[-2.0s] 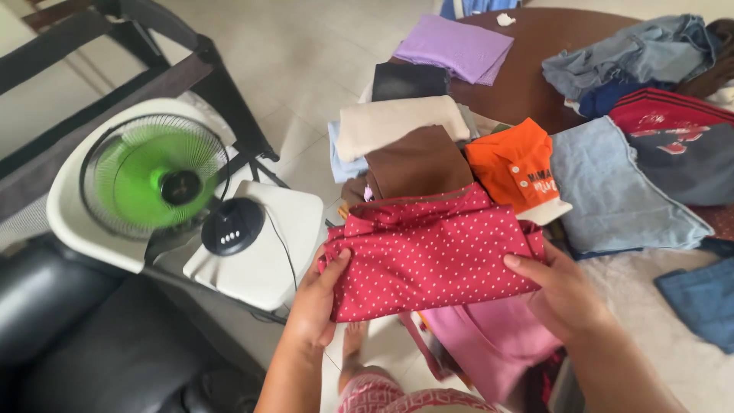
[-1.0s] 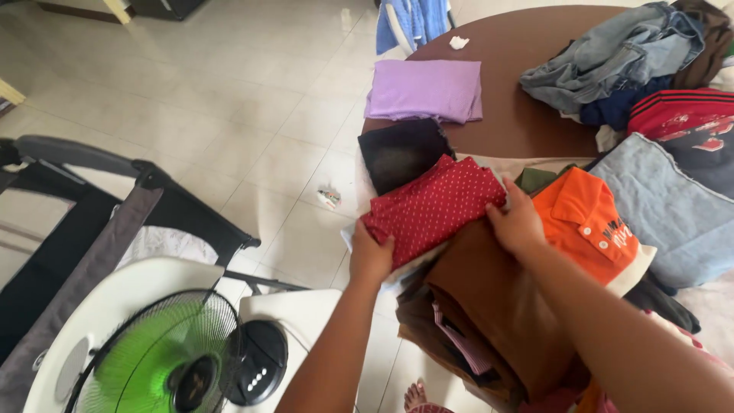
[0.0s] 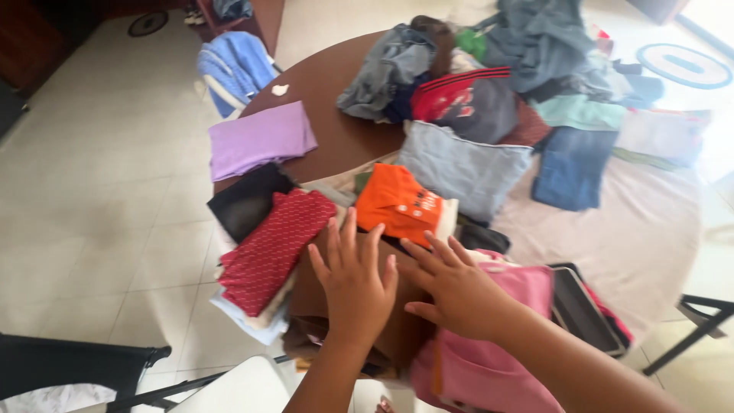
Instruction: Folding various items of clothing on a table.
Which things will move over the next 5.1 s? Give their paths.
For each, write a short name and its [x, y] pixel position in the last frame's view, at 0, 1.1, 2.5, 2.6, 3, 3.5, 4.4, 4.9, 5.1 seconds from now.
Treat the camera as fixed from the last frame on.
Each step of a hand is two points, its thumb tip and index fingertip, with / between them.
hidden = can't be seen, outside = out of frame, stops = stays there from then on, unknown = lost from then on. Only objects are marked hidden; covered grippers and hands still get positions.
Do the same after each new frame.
gray and red basketball shorts: [468, 104] [468, 104] [468, 104] [468, 104] [471, 104] [510, 140] [590, 183] [595, 196] [591, 219]
left hand: [390, 260]/[376, 226] outside/[730, 251] [592, 212]/[538, 186] [593, 211]/[539, 184] [594, 211]/[539, 186] [594, 215]/[539, 190] [627, 210]/[637, 162] [613, 209]/[594, 197] [659, 243]/[621, 243]
right hand: [409, 309]/[399, 264] outside [524, 115]/[515, 86] [519, 102]/[513, 67] [513, 112]/[506, 99] [577, 183]/[576, 181] [658, 247]/[658, 237] [658, 244]/[641, 217] [657, 220]/[643, 210]

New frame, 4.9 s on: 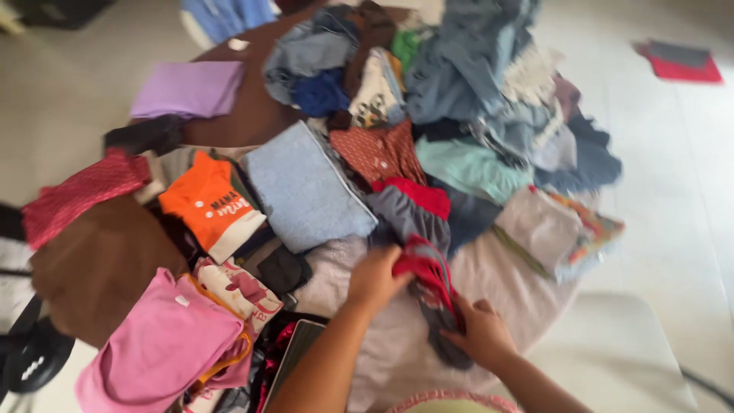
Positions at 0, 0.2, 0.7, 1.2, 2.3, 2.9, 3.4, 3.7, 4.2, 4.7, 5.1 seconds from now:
gray and red basketball shorts: [422, 252] [408, 276] [414, 261] [424, 265] [401, 280] [403, 249] [383, 228] [393, 231] [389, 245] stops
smartphone: [296, 356] [296, 356] [296, 356] [296, 356] [296, 356] [296, 356] [296, 356] [296, 356] [302, 358] [297, 360] [291, 375]
left hand: [407, 276]/[396, 255] [429, 331]/[405, 314] [432, 319]/[417, 291] [383, 309]/[383, 286] [378, 257]/[366, 245] [316, 237]/[292, 201] [340, 328]/[342, 299] [339, 342]/[307, 304] [330, 357]/[286, 323] [324, 385]/[277, 346] [308, 394]/[280, 357]
right hand: [445, 331]/[454, 294] [473, 305]/[469, 286] [434, 346]/[405, 278] [453, 274]/[444, 252] [446, 309]/[434, 239] [478, 180]/[482, 149] [459, 306]/[429, 277] [472, 290]/[453, 262] [391, 345]/[368, 301] [375, 390]/[351, 342] outside/[341, 389]

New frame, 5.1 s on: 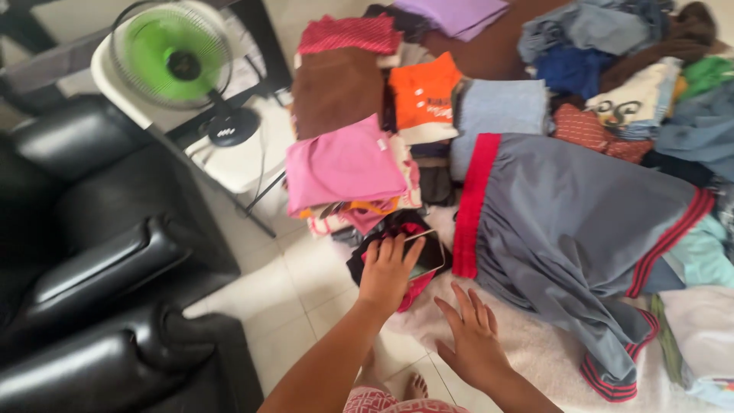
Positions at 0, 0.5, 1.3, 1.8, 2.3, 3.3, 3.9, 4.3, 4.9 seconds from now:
gray and red basketball shorts: [568, 229] [568, 229] [568, 229] [568, 229] [568, 229] [608, 230] [675, 215] [624, 274] [567, 268]
smartphone: [411, 257] [309, 310] outside outside hidden hidden hidden hidden hidden
left hand: [408, 281]/[418, 237] [330, 335]/[301, 301] outside [223, 386]/[201, 371] [320, 332]/[318, 305] [517, 295]/[531, 275] [528, 220]/[539, 199] [457, 307]/[461, 286] [498, 208]/[478, 176]
right hand: [438, 347]/[435, 299] [367, 359]/[355, 326] outside [240, 390]/[236, 376] [360, 358]/[361, 341] [614, 357]/[650, 339] outside [653, 392]/[641, 397] [634, 265]/[658, 268]

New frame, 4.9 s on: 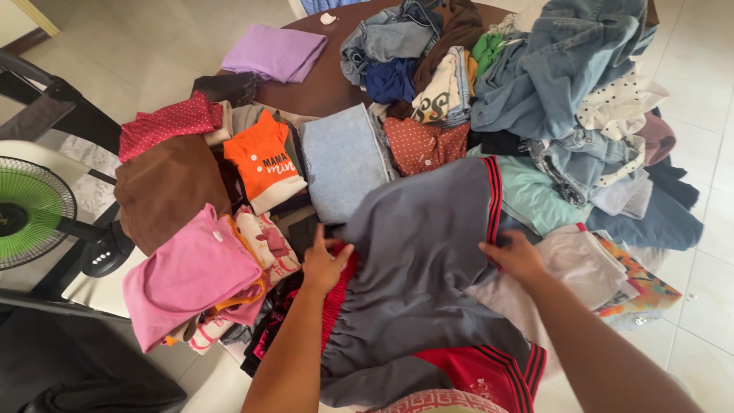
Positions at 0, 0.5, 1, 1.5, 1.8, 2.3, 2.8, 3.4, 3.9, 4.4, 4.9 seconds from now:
gray and red basketball shorts: [419, 281] [422, 246] [424, 268] [419, 292] [421, 293] [413, 283] stops
left hand: [346, 245]/[318, 221] [364, 228]/[343, 200] [360, 327]/[346, 304] [339, 331]/[332, 324] [345, 307]/[324, 301] [363, 316]/[350, 290] [403, 357]/[395, 314] [407, 350]/[398, 307] [384, 325]/[379, 288] [403, 338]/[405, 301] outside
right hand: [483, 244]/[504, 236] [478, 248]/[512, 215] [489, 342]/[501, 326] [501, 349]/[504, 360] [473, 309]/[487, 278] [422, 360]/[416, 324] [466, 341]/[480, 304] [486, 334]/[511, 304] [483, 323]/[506, 291] [484, 340]/[501, 306] [507, 352]/[517, 321]

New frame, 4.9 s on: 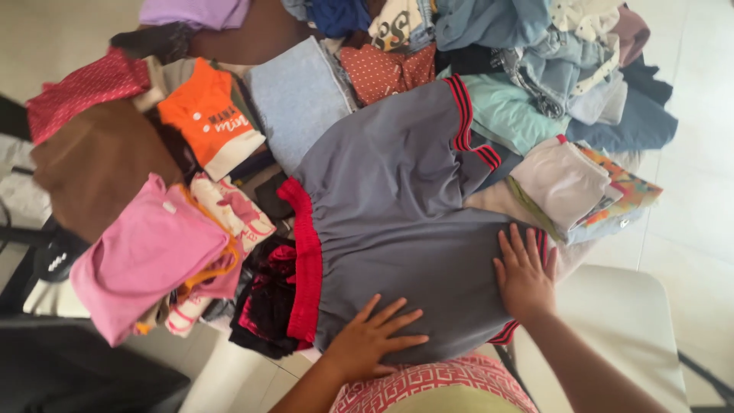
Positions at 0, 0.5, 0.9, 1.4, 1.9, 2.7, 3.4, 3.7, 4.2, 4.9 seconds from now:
gray and red basketball shorts: [401, 224] [414, 232] [411, 227] [417, 204] [411, 208] [400, 168] [403, 172] [409, 163] [409, 162] [432, 254]
left hand: [395, 373]/[426, 340] [427, 352]/[421, 329] [338, 311]/[331, 297] [310, 251]/[300, 230] [290, 246]/[282, 231] [277, 167]/[272, 167] [307, 190]/[291, 186] [295, 183]/[293, 182] [278, 182]/[259, 153] [334, 330]/[347, 300]
right hand: [494, 263]/[501, 232] [458, 342]/[449, 309] [511, 287]/[508, 266] [535, 271]/[536, 248] [556, 226]/[552, 219] [478, 86]/[476, 81] [475, 106]/[463, 90] [513, 82]/[509, 75] [531, 93]/[540, 77] [544, 313]/[529, 276]

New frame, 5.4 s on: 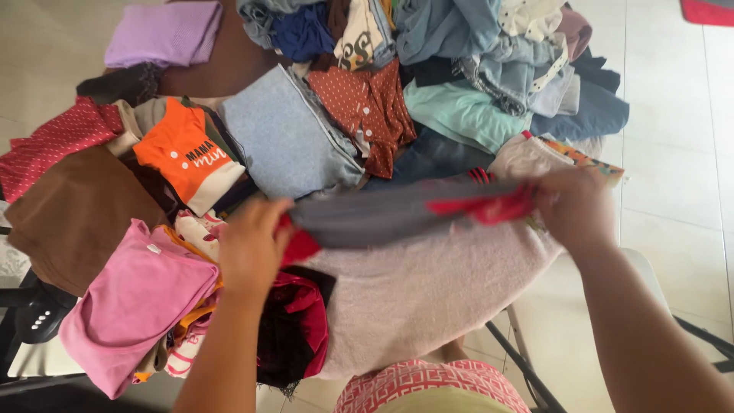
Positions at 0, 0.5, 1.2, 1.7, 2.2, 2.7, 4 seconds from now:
gray and red basketball shorts: [407, 216] [405, 249] [415, 256] [415, 256] [416, 253] [418, 246] [404, 255]
left hand: [292, 232]/[291, 208] [302, 320]/[311, 295] [390, 291]/[375, 248] [396, 312]/[384, 251] [403, 302]/[388, 253] [399, 284]/[390, 249] [314, 271]/[292, 275]
right hand: [543, 196]/[534, 185] [530, 277]/[515, 265] [413, 294]/[402, 262] [389, 296]/[376, 253] [443, 183]/[449, 164] [412, 163]/[421, 161] [400, 280]/[384, 251]

